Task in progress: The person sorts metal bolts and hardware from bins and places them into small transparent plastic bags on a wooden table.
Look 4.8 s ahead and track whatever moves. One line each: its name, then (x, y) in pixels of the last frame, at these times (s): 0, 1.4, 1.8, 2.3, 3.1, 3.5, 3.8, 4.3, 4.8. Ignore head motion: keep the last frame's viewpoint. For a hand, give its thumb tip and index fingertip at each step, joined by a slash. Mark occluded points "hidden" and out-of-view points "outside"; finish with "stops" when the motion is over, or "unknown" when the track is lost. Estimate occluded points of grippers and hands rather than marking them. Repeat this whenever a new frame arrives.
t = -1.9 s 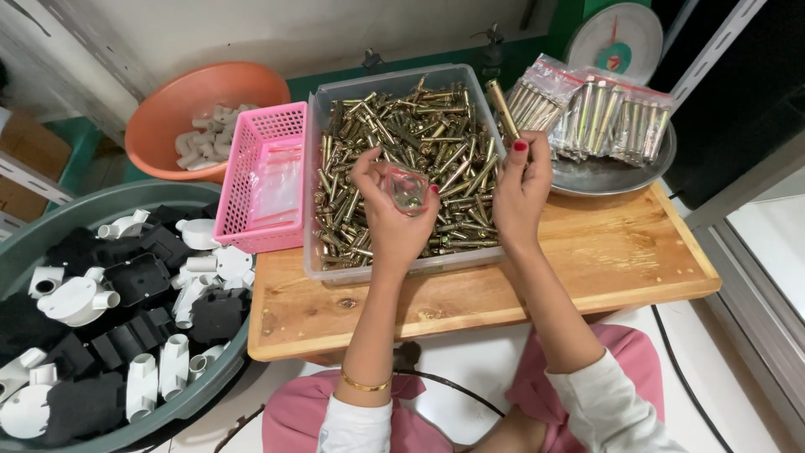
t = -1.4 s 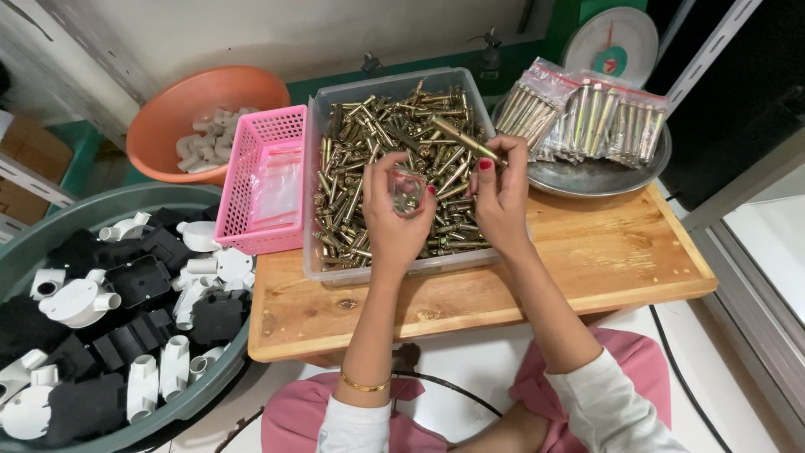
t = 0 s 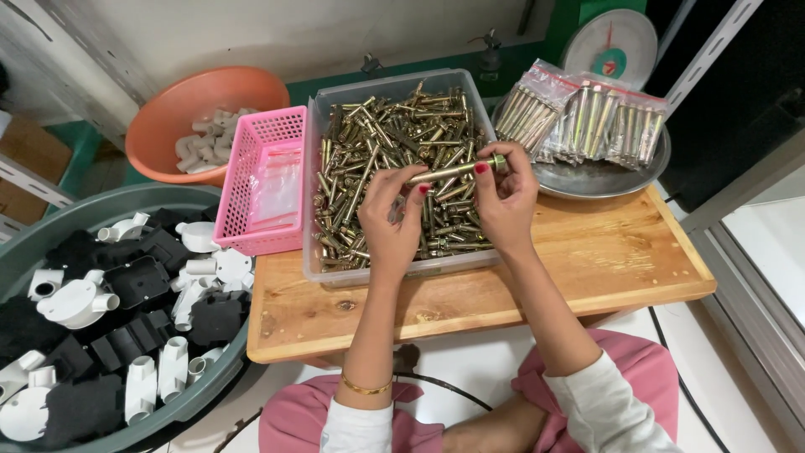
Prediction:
small clear zip bag with red strip: (402, 201) (397, 202) (396, 202) (419, 198) (411, 200) (409, 210) stops
left hand: (423, 179)/(426, 169) (415, 175)/(417, 171) (416, 176)/(418, 173) (443, 207)/(413, 147) (410, 203)/(408, 159) (405, 208)/(404, 184) (403, 210)/(404, 202) (407, 215)/(410, 200) (394, 199)/(400, 188)
right hand: (480, 159)/(479, 152) (467, 173)/(466, 161) (467, 172)/(466, 160) (485, 165)/(482, 156) (444, 184)/(427, 168) (472, 169)/(463, 157) (447, 175)/(441, 161) (414, 161)/(428, 148) (463, 102)/(453, 101)

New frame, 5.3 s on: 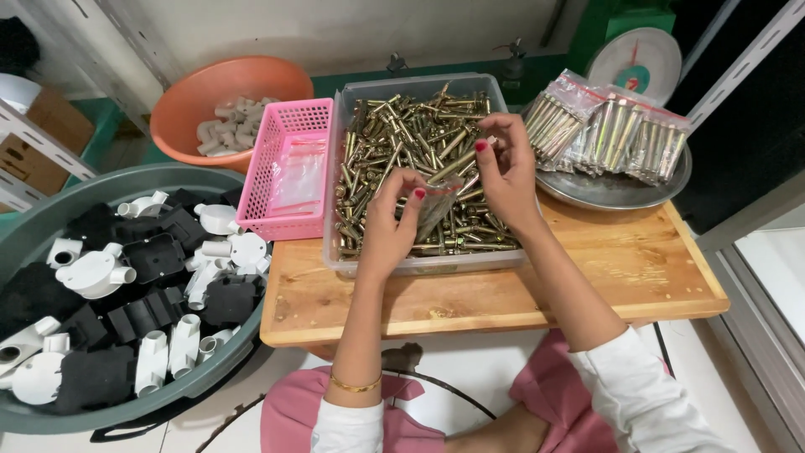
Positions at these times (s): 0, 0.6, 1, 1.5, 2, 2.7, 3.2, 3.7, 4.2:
small clear zip bag with red strip: (434, 206) (425, 216) (422, 213) (419, 209) (417, 196) (407, 212) stops
left hand: (421, 188)/(427, 186) (414, 185)/(419, 188) (405, 179)/(410, 183) (415, 222)/(418, 201) (410, 213)/(406, 195) (418, 215)/(406, 202) (412, 213)/(409, 200) (410, 211)/(415, 198) (409, 209)/(416, 201)
right hand: (479, 140)/(480, 126) (427, 187)/(421, 161) (423, 202)/(413, 176) (430, 198)/(425, 198) (425, 194)/(432, 160) (424, 201)/(423, 192) (423, 202)/(421, 199) (423, 201)/(416, 184) (426, 207)/(422, 202)

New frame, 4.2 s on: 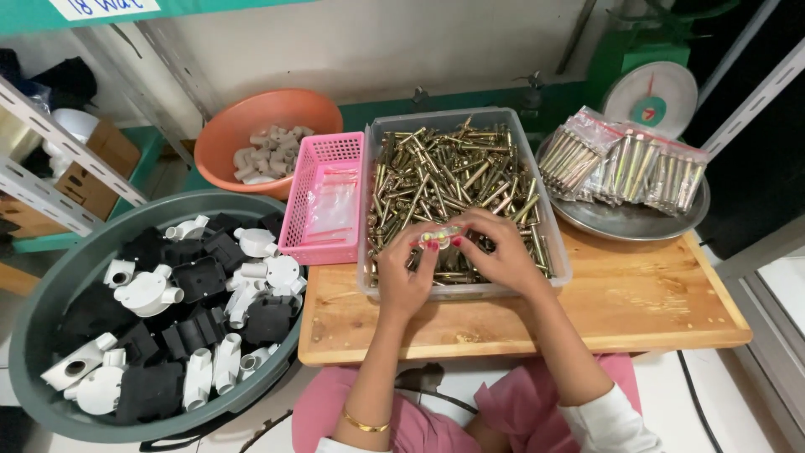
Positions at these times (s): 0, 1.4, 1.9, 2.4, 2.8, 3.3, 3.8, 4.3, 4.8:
small clear zip bag with red strip: (439, 243) (474, 239) (467, 229) (468, 236) (458, 247) (466, 248) (491, 319) (489, 318) (503, 313)
left hand: (436, 240)/(442, 233) (457, 263)/(458, 242) (459, 257)/(458, 247) (466, 243)/(460, 218) (468, 247)/(463, 227) (463, 239)/(466, 226) (492, 309)/(497, 299) (493, 325)/(480, 289) (497, 323)/(495, 295)
right hand: (452, 239)/(448, 234) (512, 203)/(500, 220) (475, 234)/(472, 220) (476, 239)/(476, 214) (471, 242)/(464, 226) (482, 231)/(470, 227) (515, 304)/(501, 299) (517, 310)/(504, 304) (505, 324)/(502, 296)

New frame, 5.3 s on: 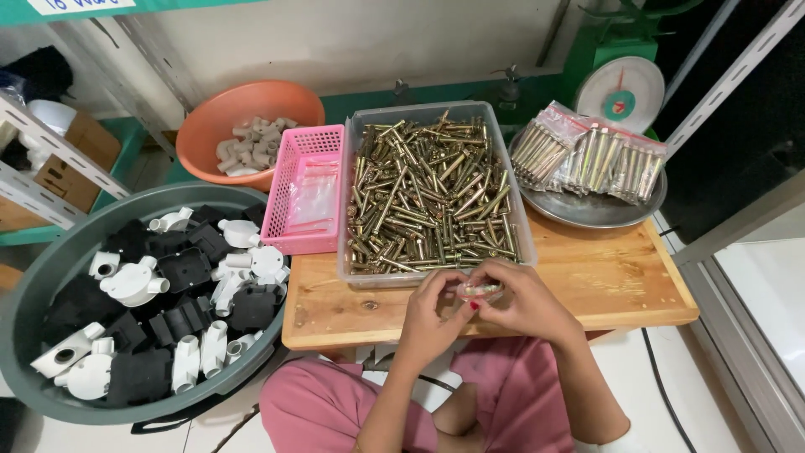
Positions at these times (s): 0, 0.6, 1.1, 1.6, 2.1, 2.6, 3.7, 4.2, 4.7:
left hand: (478, 300)/(469, 282) (471, 293)/(473, 285) (455, 278)/(461, 280) (473, 295)/(471, 278) (478, 287)/(478, 276) (479, 287)/(481, 281) (477, 284)/(483, 283) (482, 284)/(486, 282) (469, 293)/(469, 279)
right hand: (480, 307)/(471, 286) (479, 300)/(469, 274) (485, 279)/(479, 278) (483, 286)/(480, 279) (491, 281)/(491, 279) (490, 282)/(495, 281) (489, 282)/(494, 282) (488, 281)/(494, 283) (498, 286)/(499, 286)

